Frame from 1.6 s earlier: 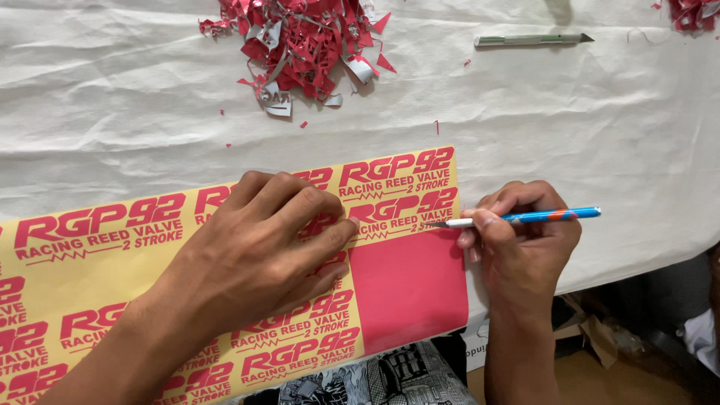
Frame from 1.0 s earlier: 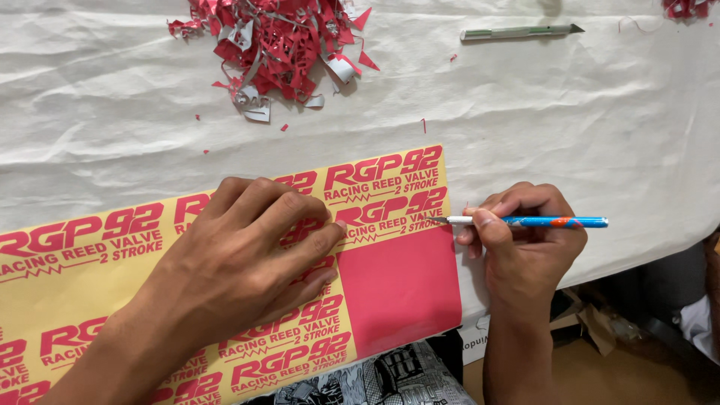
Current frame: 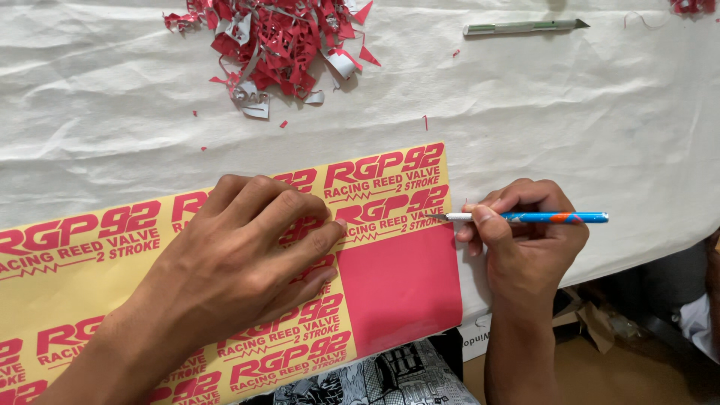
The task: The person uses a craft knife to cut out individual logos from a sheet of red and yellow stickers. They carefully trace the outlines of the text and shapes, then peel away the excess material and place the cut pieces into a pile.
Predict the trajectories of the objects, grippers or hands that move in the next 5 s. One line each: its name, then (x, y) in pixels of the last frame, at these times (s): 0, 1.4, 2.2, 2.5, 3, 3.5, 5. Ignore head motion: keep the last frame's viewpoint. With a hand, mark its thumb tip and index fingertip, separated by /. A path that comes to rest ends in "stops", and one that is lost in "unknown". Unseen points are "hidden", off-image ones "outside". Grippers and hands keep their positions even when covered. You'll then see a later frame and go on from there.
blue-handled craft knife: (520, 217) (521, 223) (523, 222) (526, 221) (528, 221) (534, 199) (519, 196)
right hand: (476, 203)/(497, 214) (475, 208)/(495, 219) (478, 208)/(499, 219) (484, 207)/(503, 219) (485, 206)/(503, 218) (490, 185)/(509, 197) (474, 182)/(494, 191)

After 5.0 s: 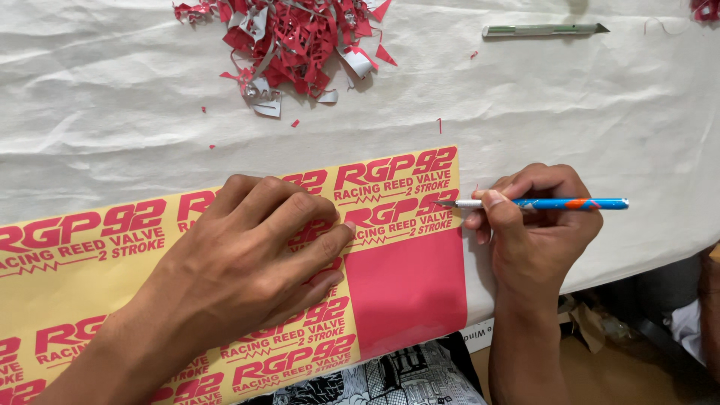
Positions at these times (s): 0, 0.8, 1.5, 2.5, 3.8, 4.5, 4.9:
blue-handled craft knife: (533, 204) (539, 200) (534, 202) (543, 202) (537, 193) (516, 246) (496, 275)
red and yellow sticker sheet: (233, 292) (236, 291) (233, 292) (235, 293) (236, 292) (200, 318) (175, 348)
left hand: (347, 258)/(339, 237) (345, 259)/(340, 235) (345, 258)/(338, 238) (347, 257)/(340, 239) (346, 257)/(342, 236) (393, 293)/(365, 244) (383, 295)/(363, 296)
right hand: (487, 188)/(508, 198) (496, 185)/(515, 198) (491, 188)/(511, 198) (499, 189)/(518, 200) (492, 180)/(512, 190) (460, 243)/(487, 243) (442, 272)/(471, 271)

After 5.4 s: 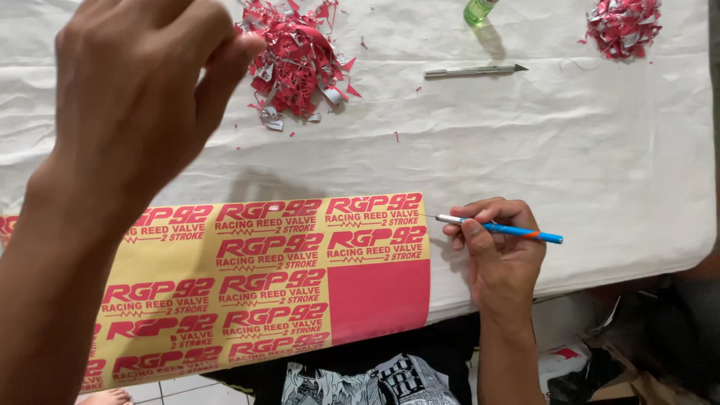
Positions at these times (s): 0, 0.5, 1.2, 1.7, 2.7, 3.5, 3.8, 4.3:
blue-handled craft knife: (496, 228) (493, 232) (476, 231) (473, 231) (477, 205) (450, 208) stops
red and yellow sticker sheet: (208, 287) (208, 287) (228, 284) (233, 283) (234, 287) (215, 273) stops
left hand: (260, 31)/(203, 60) (358, 83)/(312, 76) (375, 255)/(374, 230) (374, 250)/(378, 228) (365, 254)/(370, 233) (348, 233)/(324, 207) stops
right hand: (468, 222)/(480, 221) (469, 230)/(481, 227) (444, 223)/(458, 230) (441, 223)/(456, 228) (450, 212)/(467, 207) (424, 202)/(439, 206) stops

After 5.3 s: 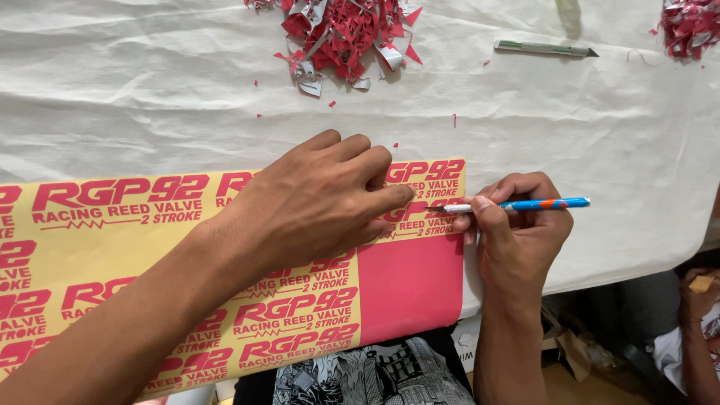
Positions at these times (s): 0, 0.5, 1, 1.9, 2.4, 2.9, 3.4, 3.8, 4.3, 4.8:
blue-handled craft knife: (510, 206) (510, 204) (509, 205) (509, 205) (508, 204) (505, 205) (491, 208) (468, 208) (465, 205) (461, 205)
left hand: (388, 211)/(384, 199) (387, 210)/(384, 198) (386, 214)/(383, 198) (387, 205)/(382, 202) (393, 206)/(391, 203) (385, 203)/(394, 195) (367, 214)/(370, 184) (355, 203)/(361, 193) (353, 202)/(358, 192) (353, 197)/(357, 190)
right hand: (476, 194)/(495, 203) (474, 195)/(494, 201) (476, 194)/(494, 203) (474, 194)/(494, 203) (473, 195)/(492, 201) (470, 197)/(489, 203) (457, 200)/(479, 206) (434, 195)/(452, 205) (429, 194)/(451, 203) (427, 197)/(448, 203)

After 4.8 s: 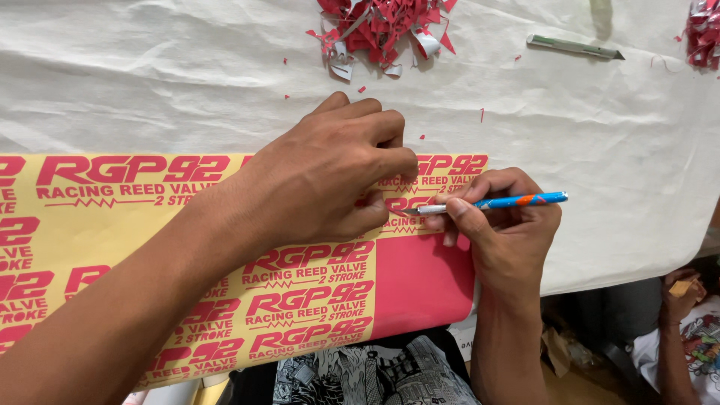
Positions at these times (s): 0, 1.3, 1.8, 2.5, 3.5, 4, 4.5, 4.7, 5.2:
blue-handled craft knife: (486, 205) (629, 5) (664, 1) (557, 59) (543, 60) (549, 64) (572, 39) (591, 20) (519, 60)
red and yellow sticker sheet: (236, 266) (225, 232) stops
left hand: (376, 191)/(381, 184) (377, 57)/(344, 67) (352, 81)/(368, 59) (455, 148)/(456, 115) (433, 126)/(433, 130) (433, 106)/(436, 109) (413, 120)/(396, 122) (391, 37)/(339, 63) outside
right hand: (450, 195)/(472, 202) outside outside (517, 92)/(505, 92) (509, 81)/(492, 92) (513, 91)/(492, 106) (535, 56)/(524, 57) (557, 29)/(553, 26) (523, 17)/(476, 63)

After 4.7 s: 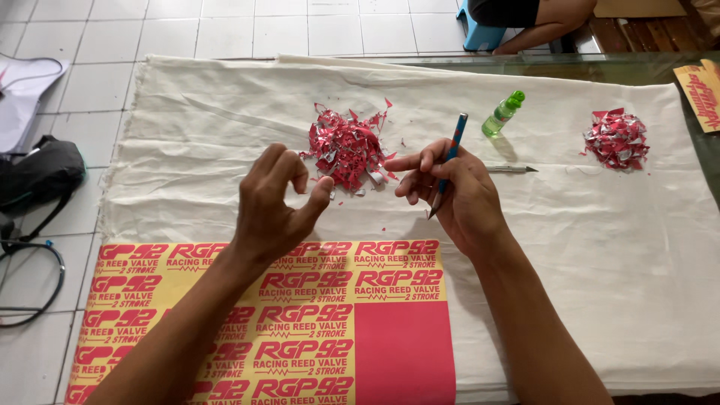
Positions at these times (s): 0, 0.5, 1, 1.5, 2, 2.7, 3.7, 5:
blue-handled craft knife: (449, 161) (424, 187) (395, 223) (392, 212) (421, 179) (407, 186) (431, 187) (398, 171)
left hand: (323, 180)/(299, 193) (335, 147)/(324, 148) (334, 136)/(332, 136) (338, 155)/(332, 149) (352, 166)/(357, 164) (353, 172)/(358, 166) (345, 168)/(366, 166) (313, 135)/(303, 145)
right hand: (434, 168)/(427, 166) (416, 166)/(395, 190) (383, 222)/(382, 261) (379, 210)/(378, 250) (400, 172)/(399, 163) (386, 181)/(385, 173) (421, 161)/(402, 151) (391, 175)/(390, 175)

